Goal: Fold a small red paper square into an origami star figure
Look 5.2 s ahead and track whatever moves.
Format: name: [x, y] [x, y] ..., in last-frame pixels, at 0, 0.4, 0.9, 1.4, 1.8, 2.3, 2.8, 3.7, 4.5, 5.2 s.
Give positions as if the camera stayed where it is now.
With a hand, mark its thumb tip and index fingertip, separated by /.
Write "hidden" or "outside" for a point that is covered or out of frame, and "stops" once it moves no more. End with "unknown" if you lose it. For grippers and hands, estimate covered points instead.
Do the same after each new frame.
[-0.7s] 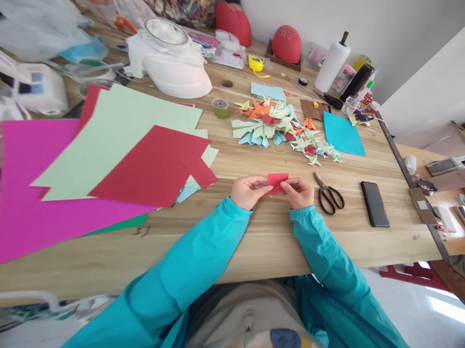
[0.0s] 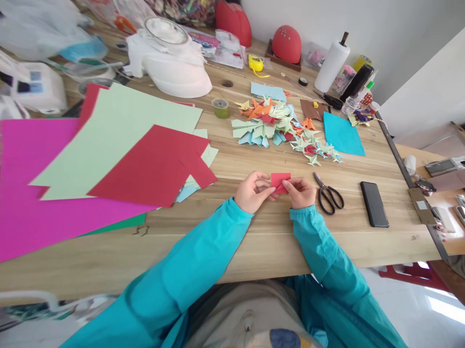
left hand: [279, 189]/[269, 180] [279, 190]/[266, 189] [284, 195]/[275, 188] [282, 190]/[278, 200] [283, 190]/[278, 199] [283, 191]/[279, 197] [283, 192]/[277, 200] [283, 194]/[280, 195] [283, 195]/[277, 199] [284, 197]/[278, 199]
right hand: [282, 181]/[286, 183] [284, 179]/[289, 182] [282, 180]/[287, 184] [282, 181]/[285, 182] [283, 182]/[285, 180] [281, 182]/[284, 182] [285, 181]/[292, 175] [282, 184]/[289, 176] [275, 187]/[281, 195] [274, 187]/[279, 195]

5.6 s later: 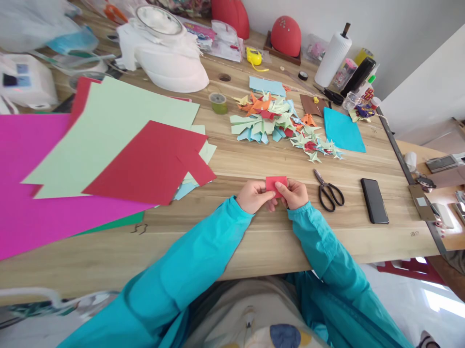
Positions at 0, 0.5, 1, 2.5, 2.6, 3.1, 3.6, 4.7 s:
small red folded paper square: [275, 184] [279, 181] [289, 176] [274, 181] [274, 181] [275, 186] [277, 184] [274, 190]
left hand: [281, 194]/[277, 198] [280, 193]/[276, 198] [274, 190]/[275, 192] [283, 195]/[280, 201] [283, 195]/[280, 202] [282, 200]/[280, 203] [274, 182]/[270, 188] [271, 176]/[263, 194]
right hand: [276, 181]/[279, 192] [280, 178]/[284, 190] [290, 172]/[291, 184] [279, 183]/[285, 194] [279, 183]/[284, 194] [284, 180]/[285, 192] [274, 194]/[274, 196] [264, 199]/[267, 203]

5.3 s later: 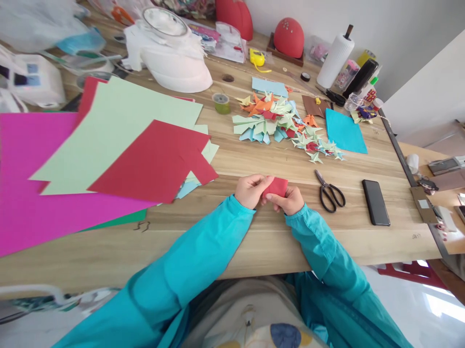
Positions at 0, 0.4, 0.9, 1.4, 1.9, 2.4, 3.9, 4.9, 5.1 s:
small red folded paper square: [277, 188] [278, 179] [274, 175] [272, 176] [272, 176] [271, 180] [273, 187] [272, 190] [272, 192]
left hand: [275, 176]/[268, 191] [276, 179]/[272, 178] [273, 177]/[270, 172] [278, 183]/[271, 169] [278, 183]/[269, 161] [276, 180]/[270, 170] [277, 178]/[273, 173] [277, 181]/[275, 179] [276, 179]/[274, 179]
right hand: [265, 196]/[266, 198] [272, 188]/[274, 183] [279, 184]/[284, 168] [277, 184]/[285, 167] [277, 185]/[282, 169] [275, 188]/[275, 177] [278, 185]/[277, 175] [270, 190]/[271, 193] [270, 191]/[271, 193]

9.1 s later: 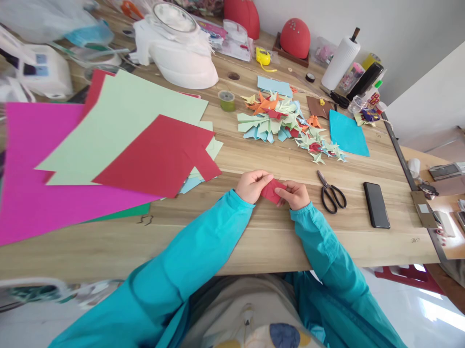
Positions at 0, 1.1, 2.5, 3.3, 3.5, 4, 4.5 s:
small red folded paper square: [273, 191] [275, 191] [279, 192] [283, 189] [282, 188] [275, 193] [275, 191]
left hand: [276, 175]/[274, 181] [280, 182]/[276, 187] [280, 189]/[277, 197] [274, 188]/[273, 195] [272, 183]/[273, 188] [280, 182]/[279, 186] [277, 179]/[277, 183]
right hand: [274, 189]/[276, 192] [275, 189]/[275, 193] [279, 181]/[281, 190] [287, 177]/[289, 187] [286, 179]/[288, 187] [278, 188]/[277, 191] [279, 190]/[277, 194]

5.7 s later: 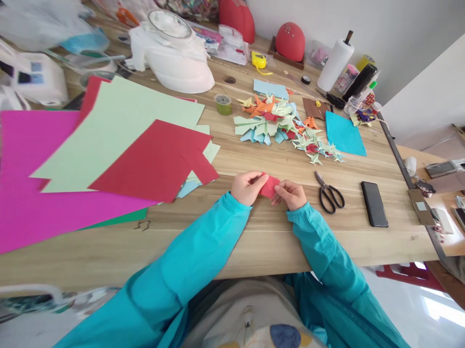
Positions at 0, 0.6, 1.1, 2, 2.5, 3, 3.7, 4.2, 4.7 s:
small red folded paper square: [270, 188] [270, 183] [269, 183] [276, 184] [279, 182] [282, 184] [281, 195] [277, 188] [277, 186]
left hand: [270, 176]/[267, 183] [277, 190]/[274, 194] [275, 191]/[272, 192] [277, 193]/[276, 196] [274, 191]/[273, 195] [276, 190]/[276, 193] [278, 200]/[275, 203] [278, 188]/[271, 194] [280, 188]/[276, 191]

